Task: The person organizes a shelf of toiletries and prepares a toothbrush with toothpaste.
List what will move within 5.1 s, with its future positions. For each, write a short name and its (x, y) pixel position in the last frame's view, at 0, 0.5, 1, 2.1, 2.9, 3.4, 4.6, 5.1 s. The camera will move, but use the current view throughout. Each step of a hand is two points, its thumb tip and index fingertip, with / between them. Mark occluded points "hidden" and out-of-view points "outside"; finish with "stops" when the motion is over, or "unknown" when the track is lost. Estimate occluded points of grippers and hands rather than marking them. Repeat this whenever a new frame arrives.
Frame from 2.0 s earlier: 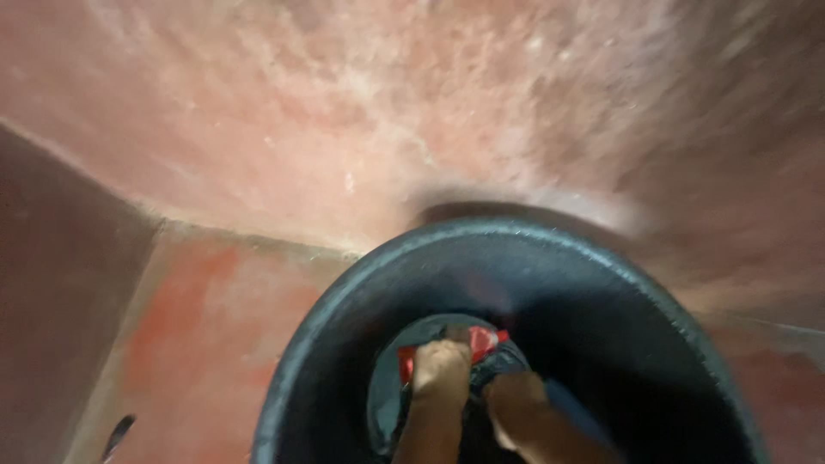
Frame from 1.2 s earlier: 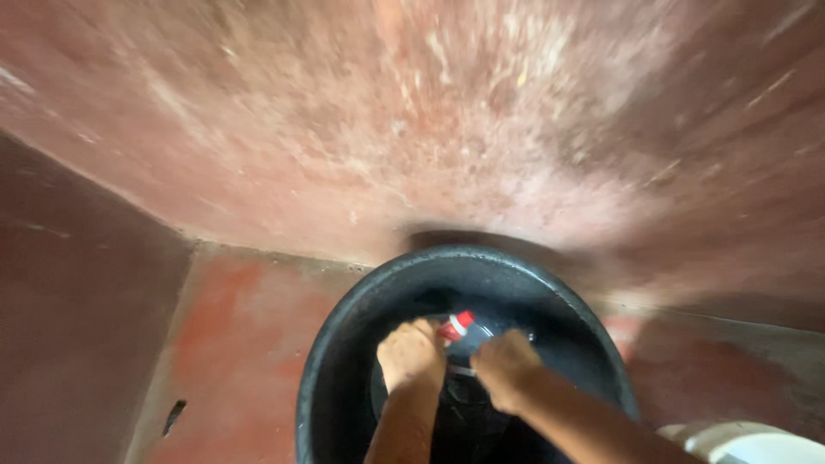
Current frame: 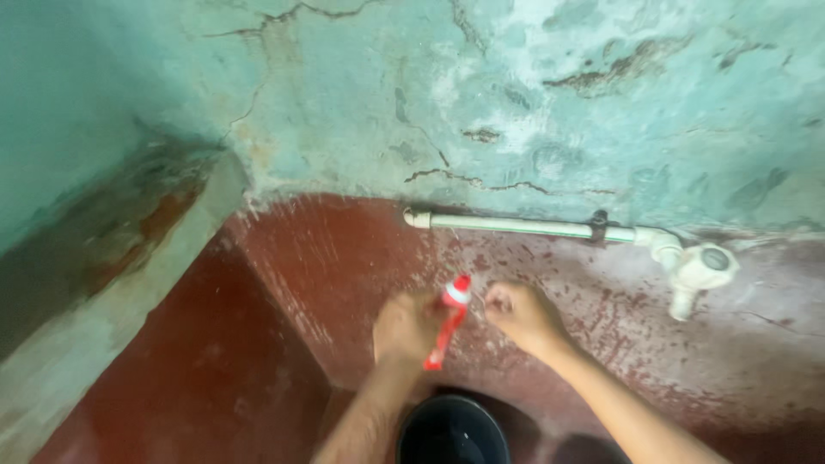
red toothpaste tube: (447, 322) (355, 112) hidden hidden hidden hidden hidden hidden
metal tongue cleaner: (453, 281) (449, 94) outside hidden hidden hidden hidden hidden
left hand: (454, 310)/(446, 301) (393, 95)/(370, 106) unknown
right hand: (487, 304)/(488, 297) (485, 145)/(481, 147) outside unknown

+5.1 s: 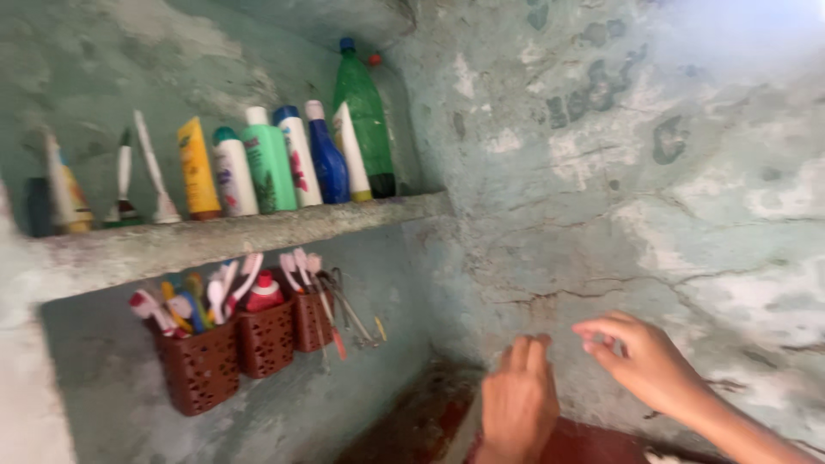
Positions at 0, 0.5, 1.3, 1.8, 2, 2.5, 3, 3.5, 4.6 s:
left hand: (542, 368)/(543, 341) outside/(670, 438) outside outside outside unknown
right hand: (582, 346)/(575, 330) (780, 455)/(766, 434) outside outside outside outside unknown

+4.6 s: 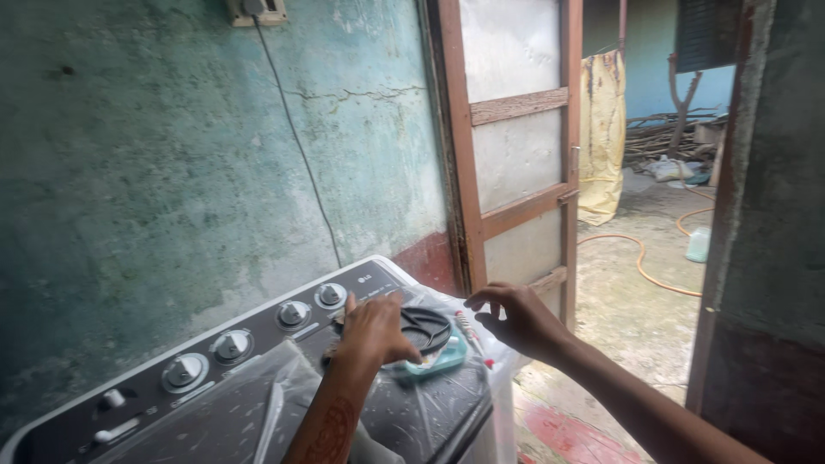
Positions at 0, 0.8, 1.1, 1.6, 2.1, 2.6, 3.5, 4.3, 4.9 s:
black and orange scrub brush: (415, 330) (795, 330) outside outside outside outside outside stops
left hand: (422, 363)/(396, 303) (772, 357)/(758, 283) outside outside outside outside outside outside (488, 238)/(483, 220)
right hand: (479, 318)/(466, 306) (824, 371)/outside outside outside outside outside outside outside (538, 256)/(545, 257)

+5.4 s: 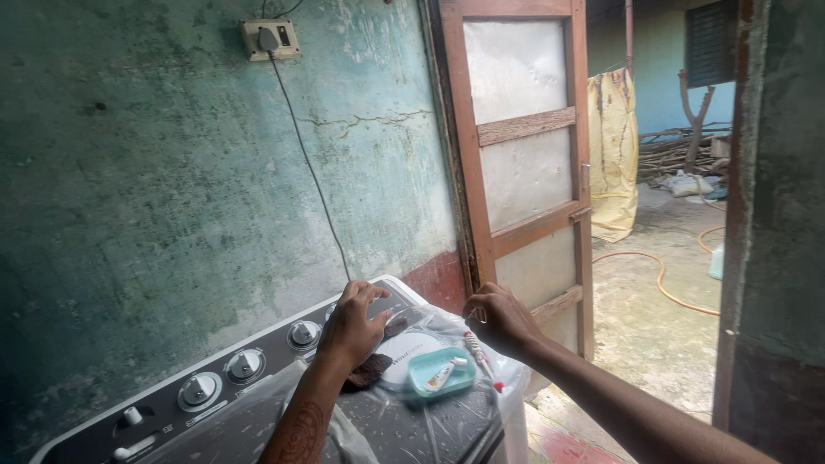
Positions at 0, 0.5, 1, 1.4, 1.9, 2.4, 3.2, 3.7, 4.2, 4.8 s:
large dark reddish stone: (369, 370) (369, 370) (414, 375) (427, 378) (408, 373) (444, 323) (776, 308) outside outside outside
small dark stone: (396, 326) (396, 326) (429, 335) (445, 338) (452, 345) (481, 297) outside outside outside outside
left hand: (389, 313)/(385, 297) (373, 365)/(373, 346) (418, 396)/(419, 380) (433, 404)/(433, 394) (418, 384)/(416, 375) (455, 314)/(452, 308) (777, 275)/(768, 264) outside outside outside
right hand: (472, 320)/(468, 320) (442, 335)/(439, 332) (452, 345)/(445, 341) (460, 349)/(456, 344) (467, 350)/(470, 359) (500, 293)/(500, 301) outside outside outside outside

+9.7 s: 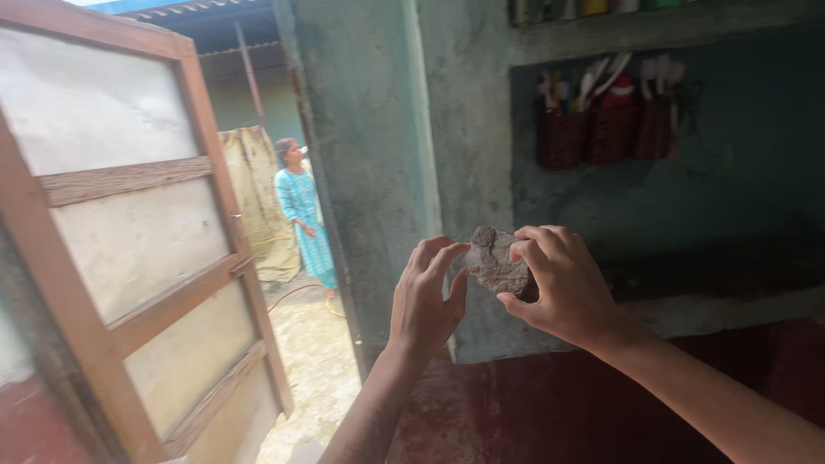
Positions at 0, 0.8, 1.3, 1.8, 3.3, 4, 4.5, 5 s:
rough grey-brown stone: (498, 262) (653, 217) (642, 227) (642, 220) (642, 220) hidden hidden hidden
left hand: (464, 273)/(464, 247) (584, 222)/(592, 206) (599, 223)/(607, 212) (616, 196)/(624, 184) (539, 263)/(546, 249) (417, 317)/(420, 301) (186, 454)/(185, 438) outside
right hand: (502, 298)/(515, 257) (653, 241)/(663, 208) (648, 228)/(661, 216) (662, 196)/(668, 187) (556, 275)/(559, 263) (444, 337)/(444, 324) (271, 442)/(272, 427) outside

